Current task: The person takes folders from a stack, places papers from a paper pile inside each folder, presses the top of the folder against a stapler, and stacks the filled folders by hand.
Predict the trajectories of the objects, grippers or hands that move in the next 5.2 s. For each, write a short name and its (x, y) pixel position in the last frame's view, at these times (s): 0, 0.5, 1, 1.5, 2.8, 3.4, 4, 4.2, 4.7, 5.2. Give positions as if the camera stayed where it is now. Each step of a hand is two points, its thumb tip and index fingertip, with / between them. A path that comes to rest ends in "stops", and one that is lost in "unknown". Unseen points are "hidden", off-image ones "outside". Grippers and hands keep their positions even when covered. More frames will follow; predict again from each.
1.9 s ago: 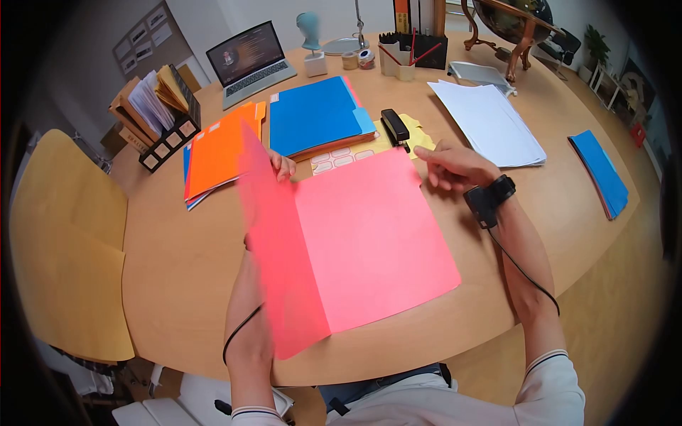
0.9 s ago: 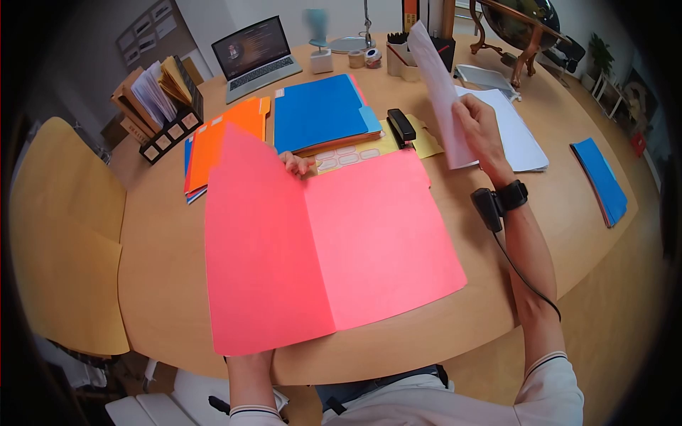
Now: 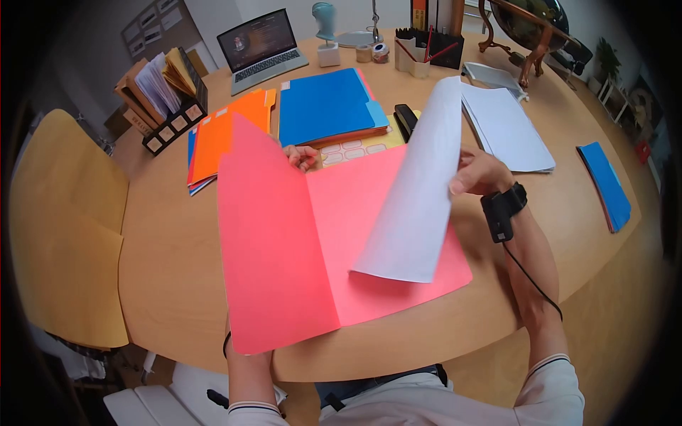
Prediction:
red folder: (325, 243) (323, 274) (312, 266) (309, 258) (308, 255) (365, 254) (392, 250) (391, 252) (386, 255) (398, 231)
white paper sheets: (418, 197) (367, 199) (390, 222) (386, 253) (384, 242) (421, 239) hidden hidden hidden hidden
left hand: (248, 284)/(260, 304) (304, 118)/(310, 152) (288, 153)/(291, 173) (291, 144)/(297, 169) (284, 148)/(293, 165) (317, 146)/(316, 169) (343, 202)/(325, 179) (342, 200)/(323, 181) (343, 194)/(334, 174) (341, 165)/(328, 153)
right hand: (455, 175)/(425, 165) (402, 145)/(405, 157) (432, 164)/(446, 164) (401, 180)/(394, 168) (396, 189)/(400, 155) (394, 196)/(397, 154) (391, 176)/(402, 161) (399, 175)/(401, 165) (412, 160)/(428, 172) (424, 168)/(437, 169)

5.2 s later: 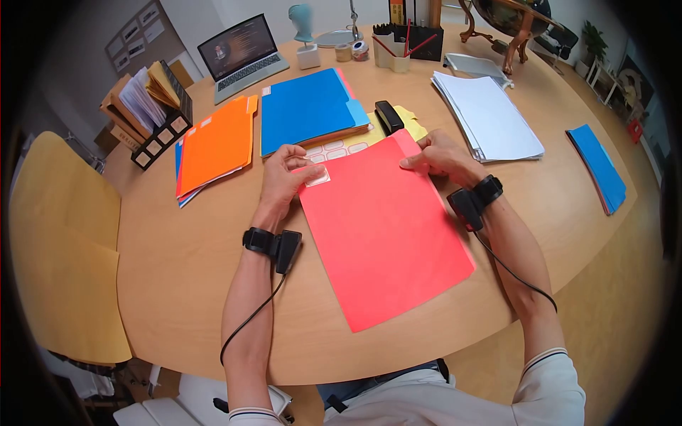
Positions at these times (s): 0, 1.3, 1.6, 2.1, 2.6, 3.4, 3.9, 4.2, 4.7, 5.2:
red folder: (384, 229) (379, 222) (379, 221) (389, 234) (392, 236) (345, 109) (208, 131) (214, 148) stops
left hand: (322, 167)/(308, 156) (311, 165)/(309, 164) (310, 164)/(308, 165) (317, 181)/(315, 182) (318, 176)/(319, 172) (330, 166)/(333, 171) (215, 157)/(227, 159) (220, 156)/(229, 157) (247, 151)/(249, 153) (262, 170)/(253, 153)
right hand: (406, 164)/(420, 164) (408, 155)/(400, 125) (407, 157)/(403, 122) (410, 160)/(418, 157) (418, 164)/(423, 162) (439, 113)/(428, 117) (431, 116)/(421, 117) (429, 117)/(419, 119) (425, 120)/(416, 123) (424, 122)/(415, 125)

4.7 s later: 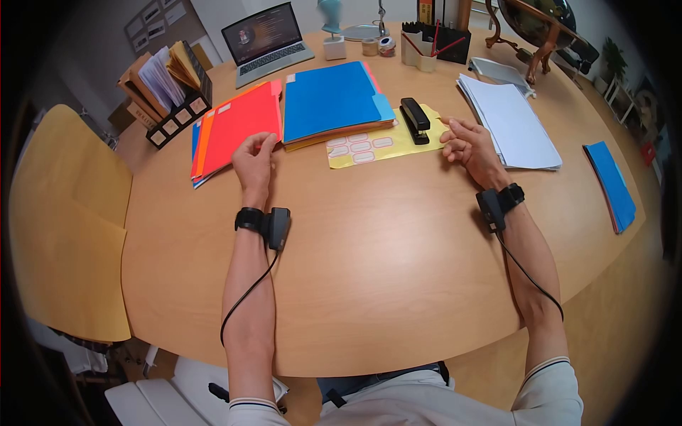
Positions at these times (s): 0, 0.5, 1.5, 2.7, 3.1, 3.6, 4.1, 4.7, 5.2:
blue folder: (332, 100) (332, 100) (325, 98) (327, 109) (324, 104) (335, 110) (381, 131) (389, 202) (396, 227)
red folder: hidden hidden hidden (366, 79) (328, 99) stops
left hand: (270, 135)/(271, 138) (283, 156)/(275, 139) (279, 137)/(277, 130) (278, 152)/(273, 152) (281, 141)/(270, 145) (293, 151)/(286, 130) (331, 188)/(338, 149) (297, 126)/(303, 123) (332, 140)/(336, 148)
right hand: (452, 121)/(442, 123) (451, 123)/(441, 124) (448, 124)/(440, 128) (444, 128)/(439, 134) (443, 129)/(438, 135) (443, 126)/(434, 136) (448, 135)/(436, 122) (426, 161)/(425, 164) (412, 161)/(409, 172)

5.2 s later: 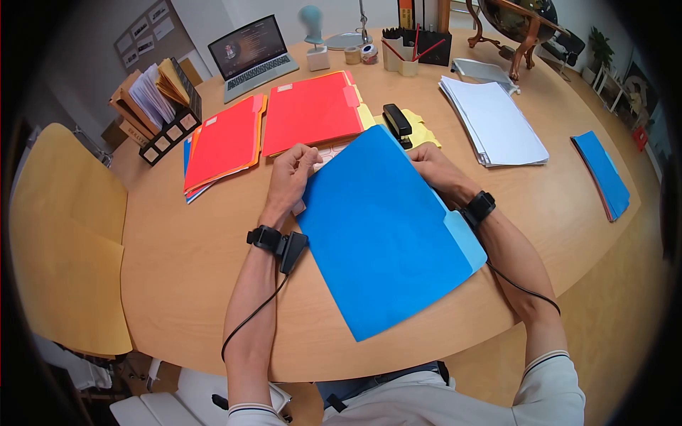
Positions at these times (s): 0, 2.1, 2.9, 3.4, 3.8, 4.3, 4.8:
blue folder: (384, 232) hidden (309, 263) (305, 262) (312, 244) (382, 229) (383, 238)
white paper sheets: (494, 120) (448, 86) (356, 197) (370, 227) (369, 232) hidden hidden
right hand: (393, 166)/(392, 178) (464, 95)/(464, 94) (387, 164)/(397, 176) (414, 207)/(442, 206) (410, 212)/(435, 209) (406, 208)/(417, 210) (421, 173)/(428, 181)

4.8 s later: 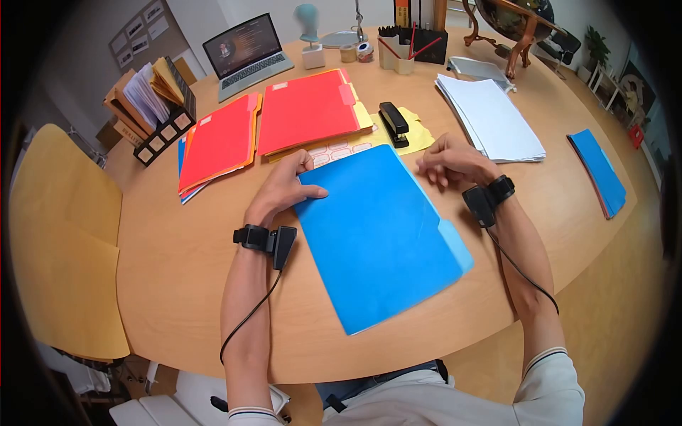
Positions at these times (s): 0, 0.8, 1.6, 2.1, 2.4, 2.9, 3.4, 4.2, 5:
blue folder: (380, 236) (393, 229) (383, 221) (384, 221) (388, 222) (403, 252) (368, 111) (218, 113) (210, 149)
left hand: (326, 193)/(308, 173) (326, 170)/(320, 167) (315, 162)/(313, 161) (317, 161)/(316, 160) (320, 166)/(319, 165) (329, 198)/(327, 194) (259, 142)/(321, 150) (244, 141)/(256, 140) (250, 144)/(257, 161)
right hand: (419, 171)/(425, 179) (419, 157)/(435, 163) (411, 152)/(403, 125) (410, 153)/(405, 122) (410, 155)/(420, 146) (419, 178)/(436, 175) (451, 115)/(450, 125) (450, 112)/(434, 116) (442, 116)/(426, 121)

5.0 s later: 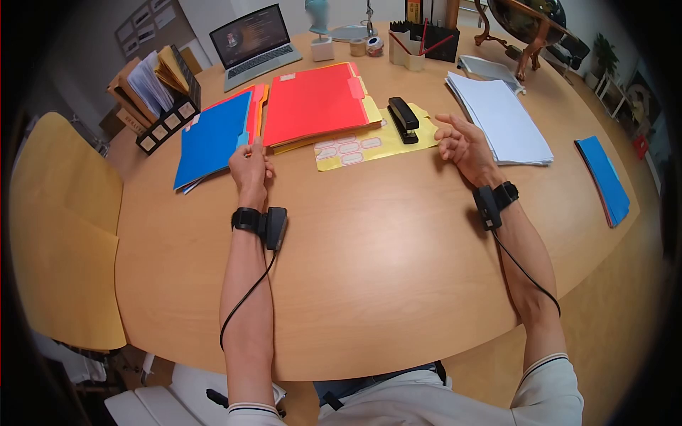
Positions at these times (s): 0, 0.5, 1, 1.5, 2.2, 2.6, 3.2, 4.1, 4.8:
red folder: (314, 103) (315, 106) (311, 112) (377, 137) (378, 204) (383, 196) (324, 232) (340, 230) (339, 229)
white paper sheets: (501, 118) (501, 118) (501, 118) (501, 118) (501, 118) (501, 118) (501, 118) (502, 110) (449, 93)
left hand: (255, 135)/(262, 152) (259, 137)/(261, 148) (267, 140)/(265, 139) (319, 183)/(325, 157) (301, 139)/(304, 143) (311, 138)/(314, 134) (259, 156)/(269, 158) (276, 157)/(284, 161) (274, 151)/(282, 162)
right hand: (454, 114)/(437, 118) (452, 115)/(435, 120) (449, 119)/(435, 123) (442, 122)/(426, 128) (420, 158)/(409, 165) (419, 147)/(408, 157) (424, 150)/(434, 166) (501, 124)/(503, 129) (468, 93)/(466, 96)

